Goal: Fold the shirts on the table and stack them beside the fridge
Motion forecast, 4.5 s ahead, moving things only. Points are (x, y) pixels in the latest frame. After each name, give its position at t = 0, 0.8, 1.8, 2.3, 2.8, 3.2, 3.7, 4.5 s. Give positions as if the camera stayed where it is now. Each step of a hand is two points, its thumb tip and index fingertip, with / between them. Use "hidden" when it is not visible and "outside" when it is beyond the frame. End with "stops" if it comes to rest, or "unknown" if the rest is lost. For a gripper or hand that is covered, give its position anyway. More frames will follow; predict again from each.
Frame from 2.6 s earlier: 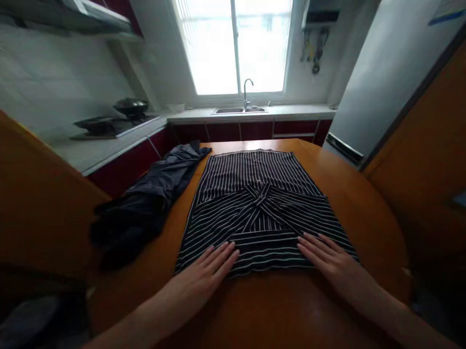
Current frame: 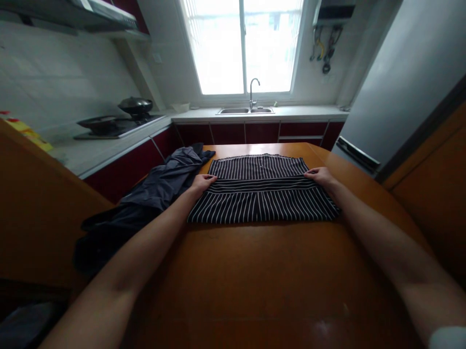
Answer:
black and white striped shirt: (262, 190) (262, 189) (264, 198) (270, 232) (270, 232) (271, 230) (268, 227) (270, 217)
left hand: (223, 177)/(217, 178) (251, 208)/(251, 194) (185, 235)/(204, 226) (192, 244)/(201, 231) (214, 212)/(213, 212) (211, 205)/(211, 205) (216, 204)/(214, 193) (274, 240)/(276, 219)
right hand: (301, 175)/(305, 175) (298, 195)/(299, 185) (347, 230)/(337, 233) (350, 241)/(343, 238) (325, 215)/(327, 220) (331, 209)/(331, 212) (327, 204)/(325, 204) (275, 235)/(273, 215)

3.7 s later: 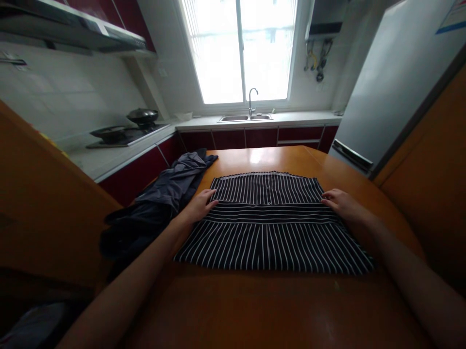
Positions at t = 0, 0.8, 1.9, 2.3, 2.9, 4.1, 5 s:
black and white striped shirt: (268, 221) (269, 211) (262, 216) (262, 219) (263, 217) (261, 217) (272, 224)
left hand: (220, 201)/(218, 192) (273, 231)/(275, 213) (270, 228)/(273, 212) (271, 228)/(274, 212) (272, 229)/(274, 213) (272, 229)/(276, 213) (218, 253)/(221, 229)
right hand: (321, 199)/(320, 199) (274, 227)/(272, 210) (339, 227)/(333, 215) (366, 257)/(366, 263) (368, 247)/(364, 250) (344, 245)/(335, 226) (330, 261)/(325, 235)

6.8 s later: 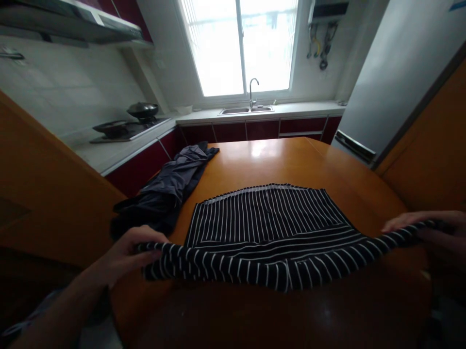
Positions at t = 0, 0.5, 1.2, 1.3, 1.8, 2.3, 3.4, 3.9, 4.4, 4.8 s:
black and white striped shirt: (271, 240) (263, 214) (263, 212) (263, 212) (263, 212) (263, 212) (263, 211) (265, 226) (275, 224) (266, 208)
left hand: (162, 251)/(168, 250) (207, 195)/(202, 199) (209, 192)/(204, 184) (230, 194)/(228, 182) (265, 212)/(265, 197) (227, 202)/(222, 191) (187, 242)/(204, 233) (170, 243)/(189, 236) unknown
right hand: (409, 226)/(401, 227) (314, 182)/(314, 182) (308, 175)/(312, 167) (291, 183)/(291, 172) (266, 211)/(261, 197) (298, 189)/(298, 180) (343, 221)/(328, 214) (368, 222)/(357, 216) (344, 176)/(341, 176) (314, 182)/(315, 183)

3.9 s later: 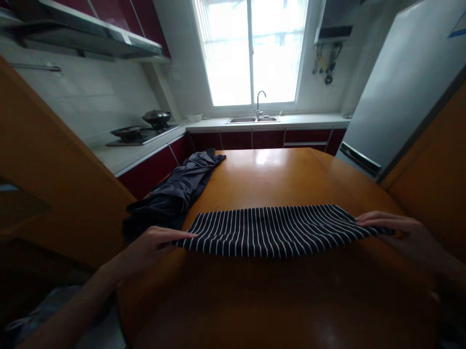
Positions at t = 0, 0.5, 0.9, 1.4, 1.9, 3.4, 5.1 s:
black and white striped shirt: (269, 232) (278, 231) (270, 215) stops
right hand: (371, 234)/(360, 227) (347, 187)/(344, 187) (318, 192)/(319, 193) (280, 204)/(276, 194) (277, 205)/(275, 195) (273, 223)/(271, 208) (326, 203)/(330, 203)

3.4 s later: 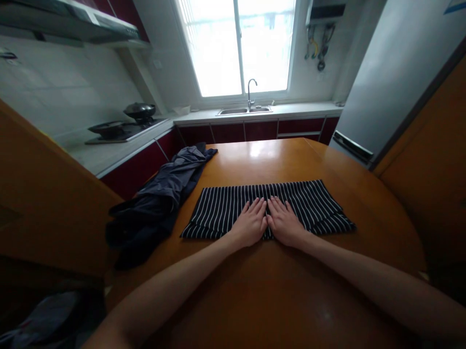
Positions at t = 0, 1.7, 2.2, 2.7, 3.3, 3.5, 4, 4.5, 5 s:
black and white striped shirt: (266, 208) (265, 208) (268, 207) (238, 212) (229, 218) (229, 213) (229, 213) (234, 213) (233, 213)
left hand: (268, 219)/(269, 204) (272, 197)/(272, 186) (271, 202)/(268, 188) (234, 184)/(240, 179) (208, 203)/(213, 195) (206, 203)/(207, 192) (204, 204)/(206, 195) (214, 201)/(218, 191) (214, 202)/(208, 193)
right hand: (268, 217)/(266, 202) (320, 194)/(324, 193) (309, 169)/(313, 173) (227, 166)/(233, 164) (202, 210)/(198, 211) (238, 179)/(234, 179) (248, 181)/(247, 183) stops

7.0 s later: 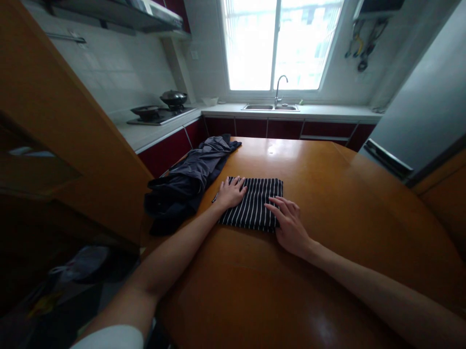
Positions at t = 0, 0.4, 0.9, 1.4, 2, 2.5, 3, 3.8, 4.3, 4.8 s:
black and white striped shirt: (253, 204) (253, 204) (253, 204) (253, 204) (253, 204) (253, 204) (249, 204) (276, 201) (343, 190) (365, 186)
left hand: (246, 188)/(244, 179) (246, 188)/(245, 178) (246, 188)/(244, 178) (246, 188)/(244, 178) (246, 188)/(244, 178) (247, 188)/(244, 179) (224, 185)/(225, 186) (243, 184)/(239, 193) (245, 182)/(245, 189) (245, 183)/(244, 188)
right hand: (281, 229)/(264, 205) (281, 228)/(266, 203) (282, 233)/(268, 212) (256, 193)/(258, 179) (281, 186)/(283, 179) (251, 226)/(251, 207) (286, 194)/(282, 193) (303, 190)/(306, 183) (372, 185)/(368, 181) (341, 187)/(343, 183)

